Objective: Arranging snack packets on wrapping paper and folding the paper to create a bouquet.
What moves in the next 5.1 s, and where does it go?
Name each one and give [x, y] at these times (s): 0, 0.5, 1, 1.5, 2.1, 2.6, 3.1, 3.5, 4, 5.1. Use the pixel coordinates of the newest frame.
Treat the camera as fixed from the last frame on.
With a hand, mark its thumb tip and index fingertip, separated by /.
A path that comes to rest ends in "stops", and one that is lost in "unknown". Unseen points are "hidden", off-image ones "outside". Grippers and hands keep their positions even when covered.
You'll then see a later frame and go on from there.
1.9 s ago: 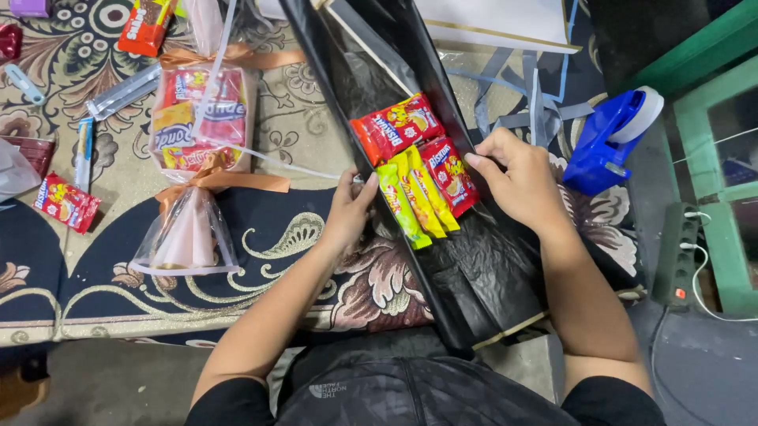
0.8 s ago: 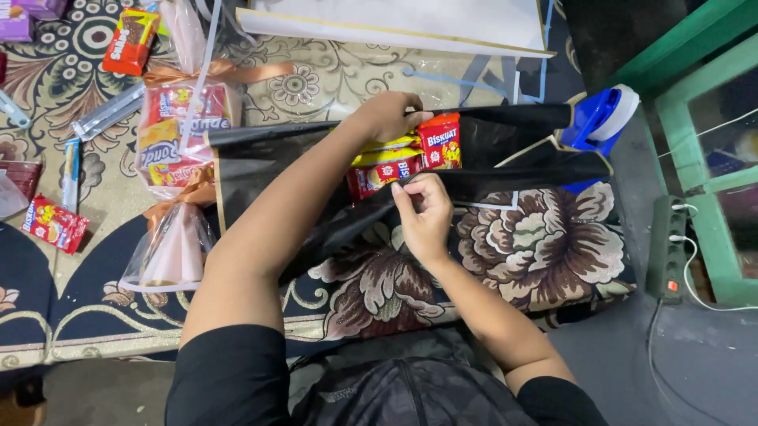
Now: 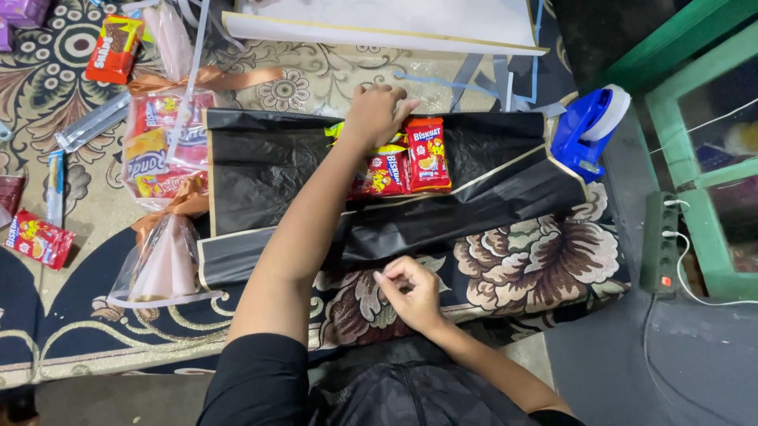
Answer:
left hand: [415, 101]/[406, 99] [428, 265]/[443, 234] [379, 261]/[404, 225] [377, 262]/[397, 223] [420, 272]/[417, 225] [416, 268]/[419, 228] [415, 266]/[419, 230] [414, 267]/[420, 230] [402, 277]/[408, 232] [320, 200]/[310, 206]
right hand: [377, 275]/[386, 279] [464, 207]/[466, 182] [460, 212]/[468, 199] [462, 205]/[472, 204] [462, 201]/[473, 197] [441, 221]/[462, 193] [509, 224]/[539, 203] [504, 225]/[516, 206] [425, 259]/[426, 221] [424, 259]/[426, 221]

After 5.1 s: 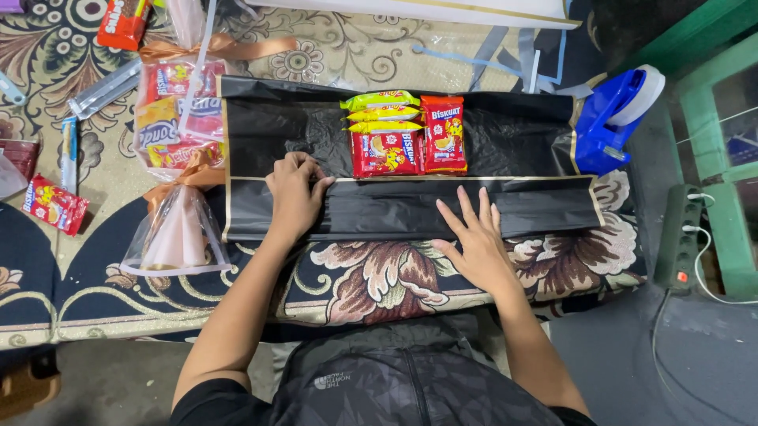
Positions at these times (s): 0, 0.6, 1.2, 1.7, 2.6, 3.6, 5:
left hand: [330, 178]/[320, 184] [447, 250]/[434, 206] [440, 260]/[432, 209] [409, 250]/[421, 210] [388, 218]/[390, 212] [350, 211]/[346, 205] [345, 232]/[346, 214]
right hand: [434, 242]/[437, 204] [434, 243]/[438, 203] [537, 208]/[566, 197] [446, 235]/[441, 223] [449, 221]/[455, 217] [473, 217]/[478, 211] [473, 227]/[480, 209]

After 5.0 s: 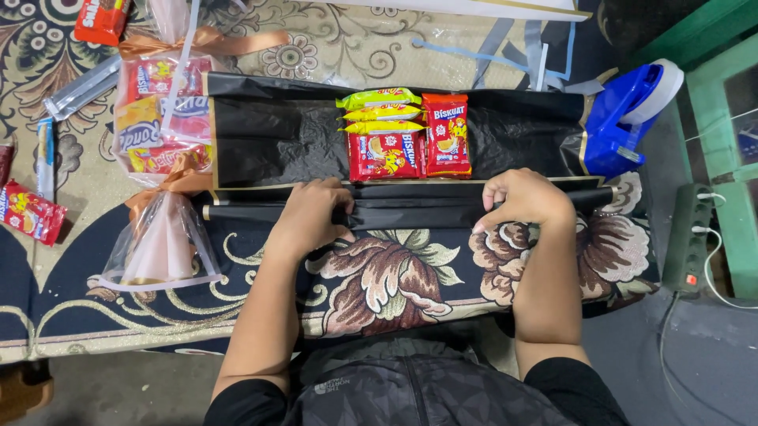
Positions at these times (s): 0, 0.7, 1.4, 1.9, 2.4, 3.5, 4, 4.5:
left hand: [344, 236]/[345, 217] [356, 236]/[364, 216] [364, 224]/[371, 211] [353, 217]/[359, 215] [356, 208]/[359, 207] [356, 189]/[337, 190] [344, 181]/[331, 187] [344, 182]/[330, 188]
right hand: [480, 230]/[487, 211] [484, 233]/[489, 212] [485, 234]/[490, 211] [490, 232]/[489, 211] [488, 217]/[487, 202] [483, 186]/[488, 194] stops

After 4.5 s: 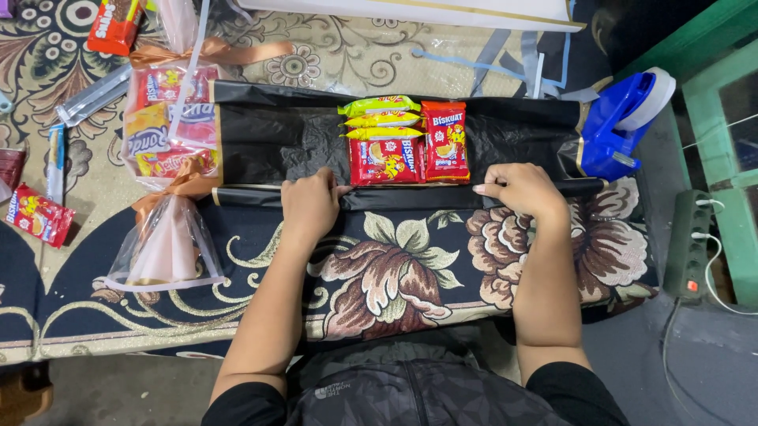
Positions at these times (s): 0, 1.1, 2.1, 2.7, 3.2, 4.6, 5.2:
left hand: [346, 187]/[332, 193] [345, 190]/[328, 176] [417, 202]/[420, 195] [420, 183]/[419, 181] [423, 184]/[419, 181] [440, 181]/[444, 157] [441, 178]/[444, 155]
right hand: [479, 188]/[488, 194] [481, 187]/[499, 195] [480, 188]/[499, 193] [484, 172]/[496, 164] [452, 185]/[454, 176] [449, 178]/[457, 175] [468, 189]/[473, 179]

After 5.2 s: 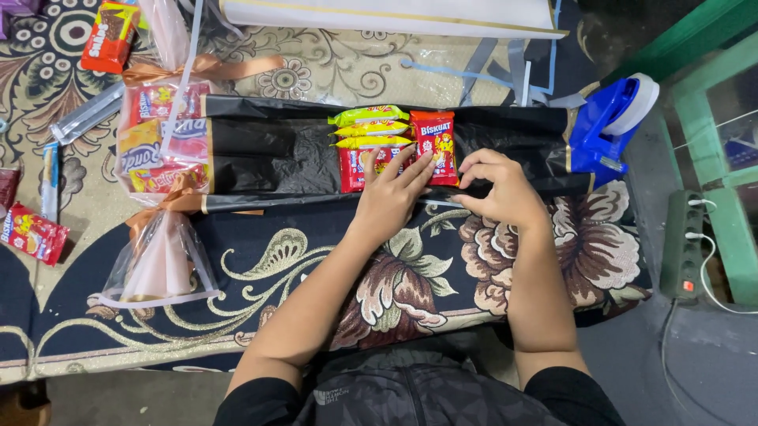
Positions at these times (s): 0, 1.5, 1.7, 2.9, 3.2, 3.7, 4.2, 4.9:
piece of clear tape: hidden hidden hidden hidden hidden hidden [617, 158] [607, 177]
left hand: [431, 188]/[434, 165] [438, 186]/[439, 172] [437, 187]/[440, 172] [433, 184]/[437, 171] [425, 182]/[438, 170] [434, 183]/[428, 180] stops
right hand: [459, 198]/[463, 188] [463, 204]/[456, 187] [465, 205]/[460, 180] [509, 175]/[514, 161] [630, 155]/[626, 154] [617, 153]/[621, 153] [622, 162]/[622, 168] [611, 183]/[615, 182]

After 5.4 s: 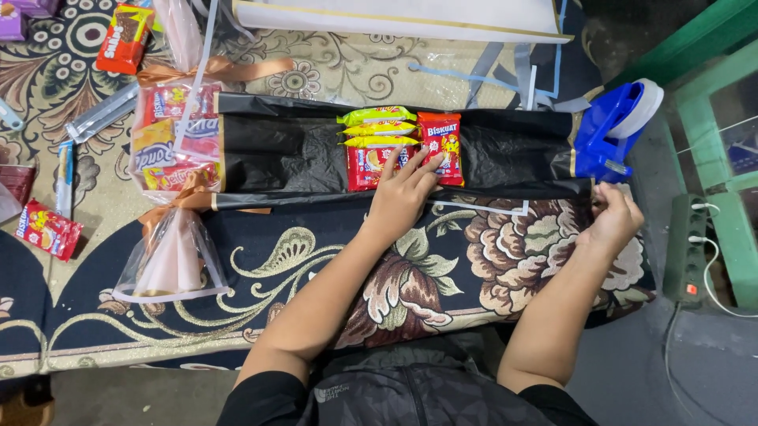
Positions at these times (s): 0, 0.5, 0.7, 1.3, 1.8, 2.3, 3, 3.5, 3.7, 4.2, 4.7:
piece of clear tape: [593, 185] [593, 186] [594, 185] [595, 183] [462, 176] [459, 179] [458, 174] [457, 175] hidden hidden hidden
right hand: [603, 187]/[601, 186] [600, 189]/[601, 190] [602, 190]/[605, 196] [614, 185]/[611, 184] [457, 197]/[464, 173] [455, 189]/[461, 176] [454, 183]/[467, 167] [454, 183]/[471, 166] [455, 183]/[473, 165] [464, 212]/[452, 183] [463, 211]/[453, 184]

